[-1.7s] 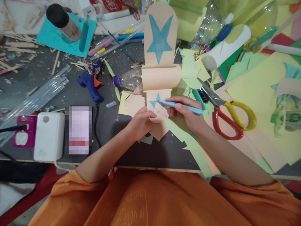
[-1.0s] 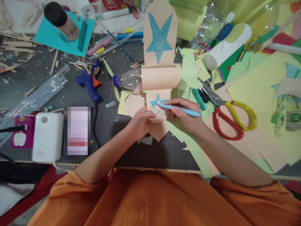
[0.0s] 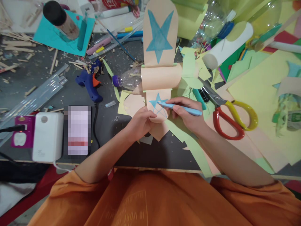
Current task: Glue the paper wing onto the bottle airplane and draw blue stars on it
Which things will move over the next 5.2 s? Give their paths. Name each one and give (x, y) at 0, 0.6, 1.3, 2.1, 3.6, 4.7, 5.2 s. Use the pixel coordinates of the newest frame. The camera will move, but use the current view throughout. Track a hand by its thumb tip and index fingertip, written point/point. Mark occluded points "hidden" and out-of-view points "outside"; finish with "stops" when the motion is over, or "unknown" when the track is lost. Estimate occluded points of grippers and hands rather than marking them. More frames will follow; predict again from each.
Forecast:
right hand: (170, 106)/(165, 107) (170, 109)/(165, 110) (170, 108)/(166, 109) (173, 106)/(168, 107) (173, 107)/(168, 109) (175, 101)/(171, 104) (172, 105)/(169, 109)

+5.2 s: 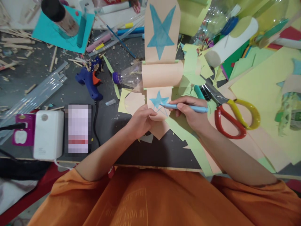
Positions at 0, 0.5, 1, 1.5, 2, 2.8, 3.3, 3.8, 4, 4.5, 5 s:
light blue marker: (185, 107) (186, 105) (192, 103) (187, 109) (186, 110) (187, 109) (183, 115) (185, 113) (188, 111) (186, 109) (189, 105)
left hand: (160, 115)/(165, 107) (160, 115)/(165, 106) (160, 115)/(163, 106) (165, 115)/(161, 110) (166, 115)/(163, 109) (163, 115)/(162, 109) (165, 115)/(165, 109) (164, 114)/(162, 109) (164, 114)/(160, 110) (164, 114)/(161, 110) (155, 104)/(162, 104)
right hand: (173, 103)/(170, 107) (176, 102)/(172, 104) (188, 94)/(179, 100) (176, 106)/(176, 104) (173, 109)/(174, 107) (176, 107)/(177, 107) (172, 113)/(172, 113) (173, 110)/(174, 110) (175, 108)/(176, 109) (175, 106)/(175, 106) (181, 107)/(178, 103)

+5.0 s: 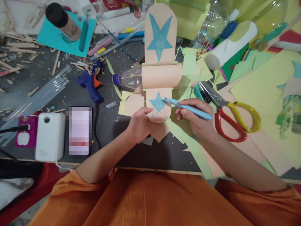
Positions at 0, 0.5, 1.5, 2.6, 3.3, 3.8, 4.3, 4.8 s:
light blue marker: (189, 109) (177, 115) (176, 120) (179, 116) (178, 118) (180, 117) stops
left hand: (155, 107)/(161, 107) (161, 103)/(164, 111) (157, 103)/(163, 111) (159, 101)/(166, 110) (156, 102)/(163, 109) stops
right hand: (181, 111)/(178, 106) (172, 116)/(170, 113) (169, 121)/(167, 120) (173, 115)/(171, 113) (171, 118)/(169, 117) (172, 117)/(170, 116) stops

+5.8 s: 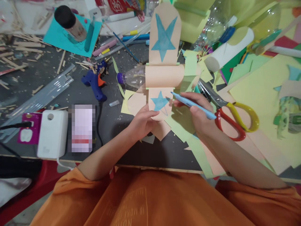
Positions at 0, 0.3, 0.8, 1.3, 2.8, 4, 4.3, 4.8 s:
light blue marker: (194, 105) (178, 97) (180, 96) (191, 106) (189, 111) (181, 118) (181, 118) (187, 114)
left hand: (163, 112)/(165, 101) (161, 109)/(163, 92) (167, 112)/(169, 100) (162, 113)/(162, 100) (164, 113)/(168, 98) (164, 114)/(165, 106) (164, 114)/(164, 108) (164, 114)/(166, 106)
right hand: (188, 107)/(179, 96) (169, 105)/(161, 90) (172, 103)/(164, 87) (176, 104)/(173, 102) (172, 109)/(173, 107) (168, 116)/(168, 114) (167, 116)/(166, 113) (174, 112)/(174, 110)

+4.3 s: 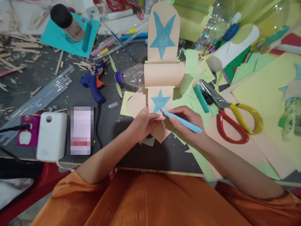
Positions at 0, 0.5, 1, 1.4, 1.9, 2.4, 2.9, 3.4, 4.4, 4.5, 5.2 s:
light blue marker: (182, 121) (188, 117) (184, 119) (198, 109) (190, 101) (187, 102) (188, 103) (189, 103) (188, 102) (189, 102) (192, 100)
left hand: (164, 115)/(165, 109) (165, 115)/(167, 107) (164, 116)/(167, 107) (163, 116)/(165, 107) (163, 115)/(167, 102) (163, 115)/(166, 107) (164, 115)/(165, 108) (163, 115)/(166, 100) (163, 115)/(166, 107) (163, 115)/(166, 106) (163, 115)/(166, 102)
right hand: (168, 118)/(167, 115) (175, 114)/(174, 112) (170, 117)/(170, 115) (186, 106)/(184, 106) (176, 95)/(179, 105) (168, 98)/(178, 108) (171, 100)/(180, 108) (175, 103)/(182, 109) (172, 100)/(179, 106) (173, 101)/(179, 106) (175, 96)/(184, 102)

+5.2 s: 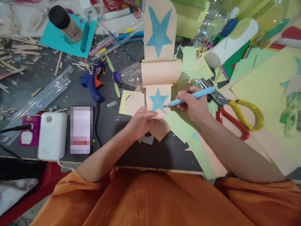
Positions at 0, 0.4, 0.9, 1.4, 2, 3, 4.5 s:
light blue marker: (190, 97) (187, 99) (188, 97) (188, 97) (188, 98) (194, 97) (170, 120)
left hand: (161, 113)/(165, 100) (162, 113)/(166, 102) (162, 113)/(166, 102) (161, 113)/(166, 102) (161, 113)/(164, 105) (151, 106)/(158, 95) (146, 95)/(141, 87)
right hand: (173, 94)/(182, 100) (168, 96)/(177, 102) (168, 95)/(179, 99) (171, 95)/(180, 99) (170, 94)/(179, 101) (179, 89)/(186, 98) (180, 111)/(167, 108)

